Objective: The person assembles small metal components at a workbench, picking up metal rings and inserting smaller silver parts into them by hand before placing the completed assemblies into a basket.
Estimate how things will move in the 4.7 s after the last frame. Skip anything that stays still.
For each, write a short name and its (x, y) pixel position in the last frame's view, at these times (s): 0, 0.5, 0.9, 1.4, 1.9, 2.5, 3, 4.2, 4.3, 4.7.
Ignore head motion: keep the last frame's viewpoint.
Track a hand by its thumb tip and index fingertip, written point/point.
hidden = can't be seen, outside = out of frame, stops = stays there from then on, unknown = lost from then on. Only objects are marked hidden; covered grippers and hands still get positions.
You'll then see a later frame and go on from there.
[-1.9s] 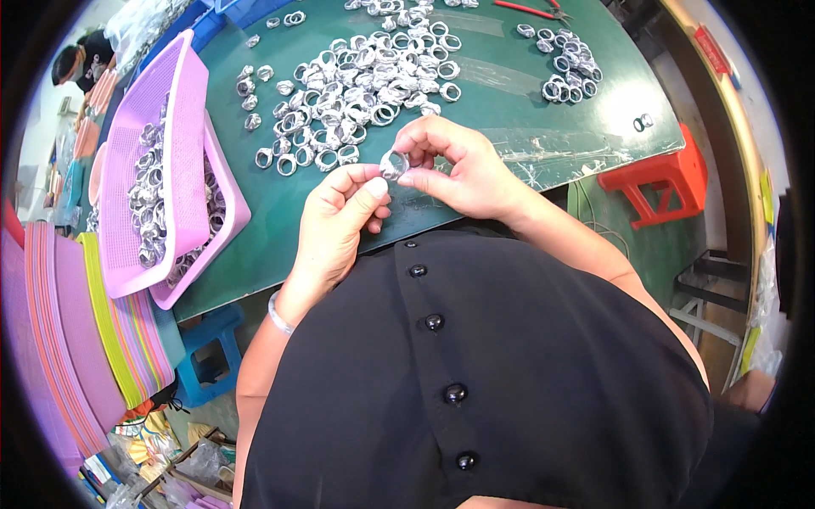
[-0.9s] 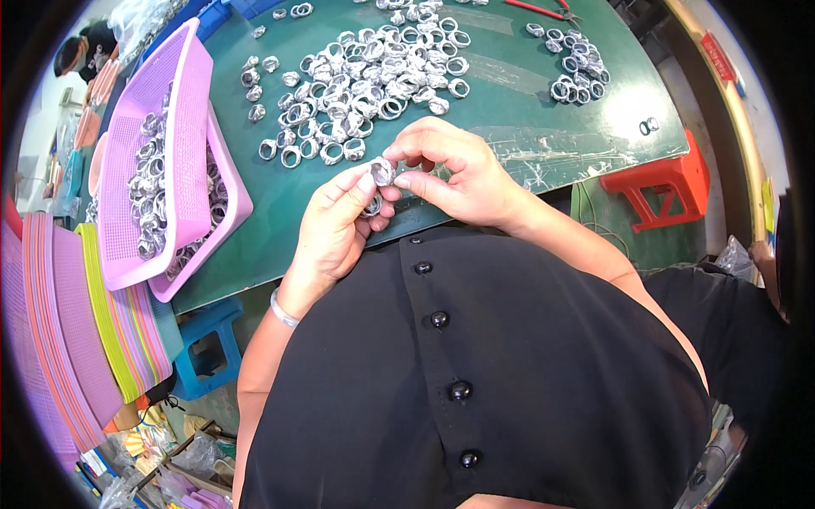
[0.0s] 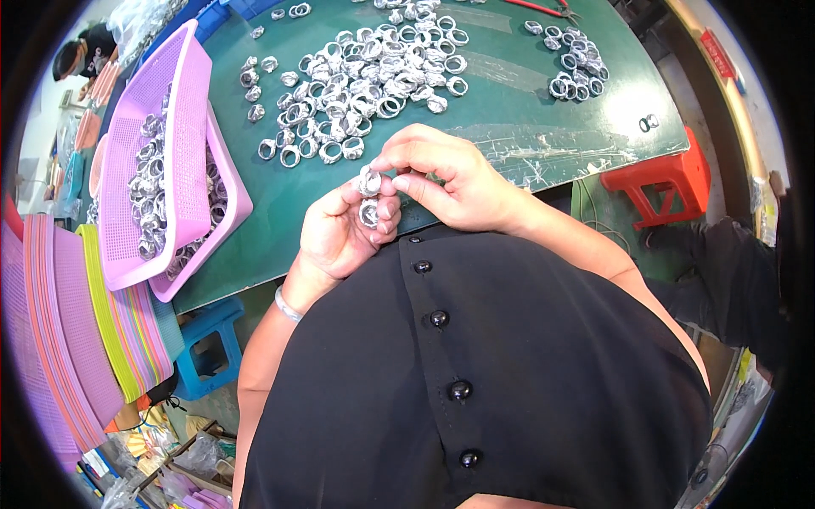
silver metal ring: (369, 182) (377, 178) (378, 172) (380, 170) (439, 136) (506, 101) (547, 83) stops
silver metal ring: (369, 214) (371, 202) (371, 203) (372, 205) (372, 207) (368, 197) (376, 202) (357, 189) (356, 191) (358, 199)
silver metal ring: (456, 85) (456, 85) (456, 85) (456, 85) (456, 85) (456, 85) (441, 103) (392, 172) (389, 174) (390, 179)
left hand: (356, 180)/(388, 185) (363, 179)/(381, 162) (369, 183)/(377, 157) (369, 180)/(379, 160) (370, 178)/(383, 161) (354, 174)/(380, 169) (373, 182)/(387, 169) (395, 187)/(388, 160) stops
right hand: (402, 181)/(381, 166) (406, 190)/(391, 168) (407, 179)/(398, 165) (408, 173)/(400, 162) (451, 137)/(452, 127) (490, 90)/(491, 70) (454, 101)/(443, 101) (400, 153)/(400, 182) (397, 160)/(398, 184) (396, 169)/(390, 181)

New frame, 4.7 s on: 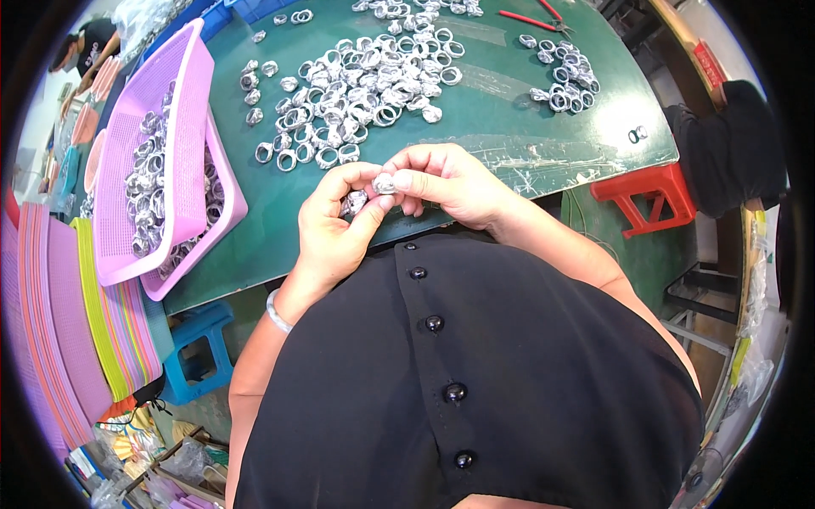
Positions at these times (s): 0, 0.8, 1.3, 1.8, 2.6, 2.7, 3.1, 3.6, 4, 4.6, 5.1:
silver metal ring: (353, 204) (373, 213) (371, 218) (363, 215) (359, 237) (363, 235) (367, 231) (365, 233) (363, 234) (340, 231) (335, 244)
silver metal ring: (385, 185) (386, 184) (381, 189) (372, 183) (366, 215) (370, 215) hidden hidden hidden (345, 211) (343, 225)
silver metal ring: (416, 103) (416, 103) (416, 103) (416, 103) (425, 122) (415, 134) (390, 170) (389, 173) (388, 175) (351, 169) (351, 193)
left hand: (388, 198)/(381, 172) (370, 184)/(382, 178) (362, 183)/(384, 187) (356, 178)/(382, 184) (363, 178)/(379, 180) (372, 177)/(386, 174) (383, 181)/(387, 165) (382, 186)/(381, 170) (379, 186)/(385, 173) (342, 177)/(355, 178) (343, 197)/(355, 192)
right hand: (391, 175)/(384, 187) (393, 194)/(383, 180) (388, 203)/(379, 175) (405, 186)/(398, 158) (430, 129)/(434, 124) (424, 141)/(424, 138) (405, 175)/(400, 168) (405, 179)/(401, 169) (403, 179)/(396, 170) (397, 189)/(391, 177) (398, 201)/(393, 191)

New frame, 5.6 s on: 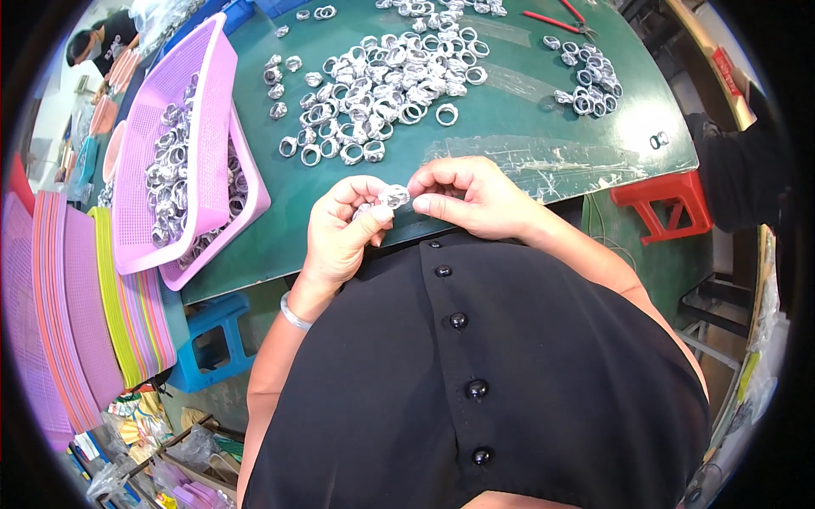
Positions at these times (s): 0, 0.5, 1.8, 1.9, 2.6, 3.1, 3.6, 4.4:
silver metal ring: hidden hidden (348, 217) (356, 217) (361, 210) (367, 221) (380, 215) (379, 216)
silver metal ring: (362, 211) (343, 204) (350, 205) (359, 204) (366, 183) (376, 198) (387, 196) (386, 198)
silver metal ring: (393, 196) (370, 177) (368, 182) (380, 182) (500, 97) (559, 63) stops
silver metal ring: (447, 115) (447, 115) (447, 115) (447, 115) (447, 115) (447, 120) (424, 144) (407, 166)
left hand: (385, 206)/(383, 190) (371, 194)/(361, 174) (378, 195)/(363, 182) (385, 196)/(370, 180) (343, 161)/(372, 154) (367, 176)/(390, 175) (386, 172)/(400, 166) (389, 170)/(400, 171)
right hand: (419, 205)/(410, 195) (400, 203)/(382, 177) (387, 202)/(371, 175) (387, 199)/(379, 177) (532, 92)/(537, 71) (442, 133)/(442, 111) (442, 137)/(418, 144) (418, 160)/(404, 165)

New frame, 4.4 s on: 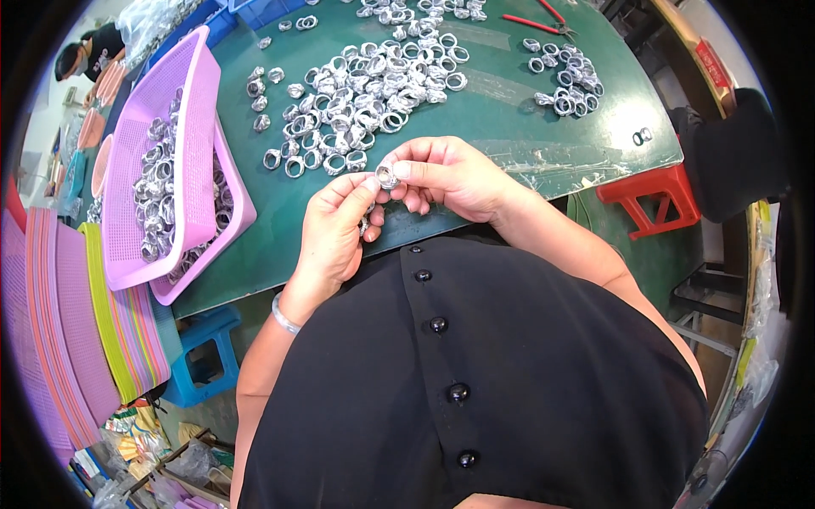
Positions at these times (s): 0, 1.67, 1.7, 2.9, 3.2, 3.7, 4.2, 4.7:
silver metal ring: (363, 225) (362, 231) (362, 231) (207, 227) hidden hidden hidden hidden
silver metal ring: (369, 207) (370, 207) (368, 207) (199, 202) hidden hidden hidden hidden
silver metal ring: (387, 176) (373, 183) (373, 183) (180, 182) hidden hidden hidden hidden
silver metal ring: (436, 95) (436, 95) (436, 95) hidden hidden (376, 157) (371, 181) (370, 186)
left hand: (371, 179)/(382, 180) (355, 176)/(383, 184) (353, 175)/(382, 184) (171, 177)/(181, 148) (141, 161)/(122, 137) (379, 175)/(373, 147) (386, 194)/(366, 164) (385, 195)/(366, 169)
right hand: (399, 168)/(386, 174) (395, 196)/(384, 174) (395, 196)/(385, 174) (428, 96)/(430, 79) (425, 97)/(426, 90) (399, 177)/(397, 168) (401, 188)/(387, 161) (398, 192)/(386, 175)

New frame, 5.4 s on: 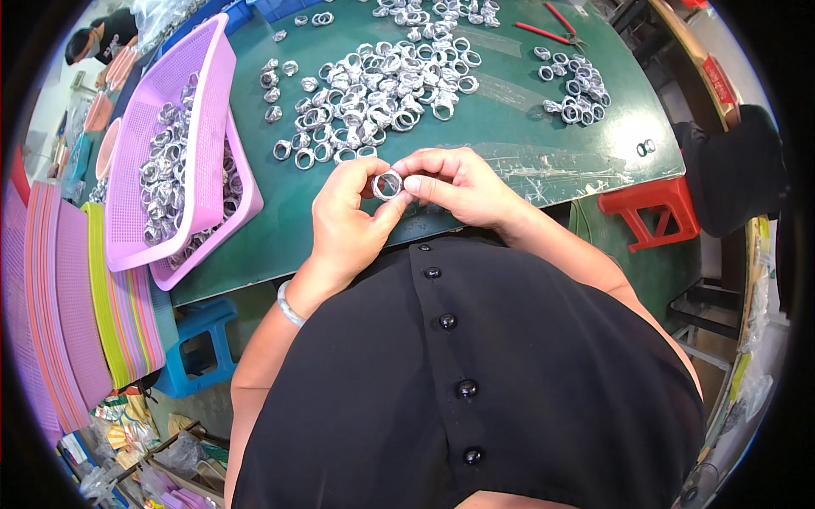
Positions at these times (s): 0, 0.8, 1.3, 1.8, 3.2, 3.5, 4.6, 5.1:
silver metal ring: (387, 185) (391, 189) (371, 175) hidden (357, 194) (367, 196) (358, 202) (357, 208)
silver metal ring: (443, 109) (443, 109) (443, 109) (449, 119) (408, 162) (401, 168) (362, 188) (364, 199)
left hand: (401, 194)/(386, 170) (413, 201)/(393, 172) (377, 174)/(386, 170) (386, 182)/(397, 180) (389, 180)/(388, 163) (405, 191)/(394, 152) (342, 175)/(367, 157) (356, 176)/(374, 170)
right hand: (409, 184)/(392, 176) (409, 186)/(392, 185) (439, 132)/(435, 112) (447, 123)/(450, 110) (423, 149)/(402, 152) (413, 154)/(404, 160) (420, 129)/(415, 109) (410, 132)/(402, 108)

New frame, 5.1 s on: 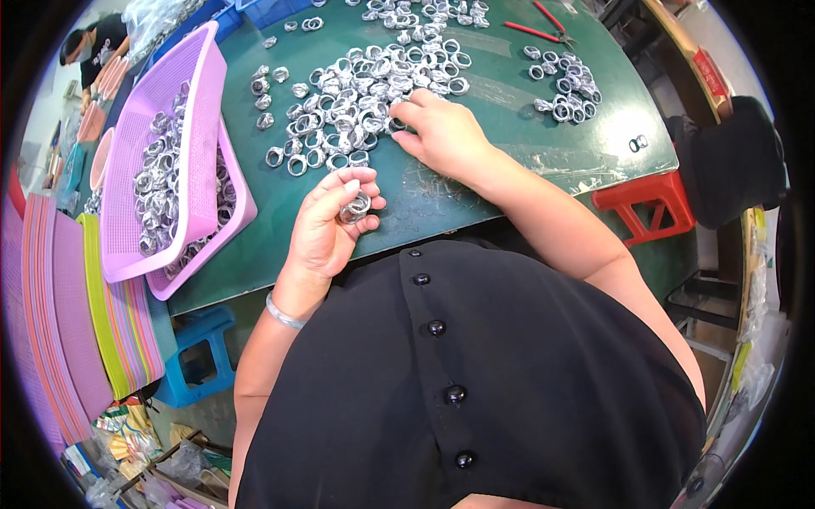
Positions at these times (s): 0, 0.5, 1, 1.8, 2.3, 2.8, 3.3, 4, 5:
silver metal ring: (350, 213) (367, 207) (351, 198) (368, 212) (371, 218) (375, 218) (368, 217) (366, 208) hidden
silver metal ring: (357, 204) hidden hidden (368, 209) (373, 215) (376, 215) (371, 208) (367, 203) hidden
silver metal ring: (396, 125) (385, 160) (381, 169) (379, 180) (377, 183) (382, 176) (366, 177) (370, 195) hidden
silver metal ring: hidden (400, 117) (400, 117) (400, 117) (400, 117) (400, 117) (400, 117) (395, 125) (375, 172)
left hand: (348, 181)/(365, 175) (367, 178)/(376, 169) (382, 190)/(377, 166) (364, 182)/(378, 167) (354, 176)/(383, 183) (359, 172)/(389, 181) (348, 176)/(374, 179) (343, 176)/(368, 175) (372, 172)/(378, 170)
right hand: (400, 135)/(393, 112) (397, 170)/(382, 147) (398, 173)/(385, 154) (396, 195)/(387, 160) (393, 195)/(385, 160) (398, 172)/(385, 155) (411, 154)/(398, 135) (408, 130)/(401, 131) (395, 186)/(394, 172)

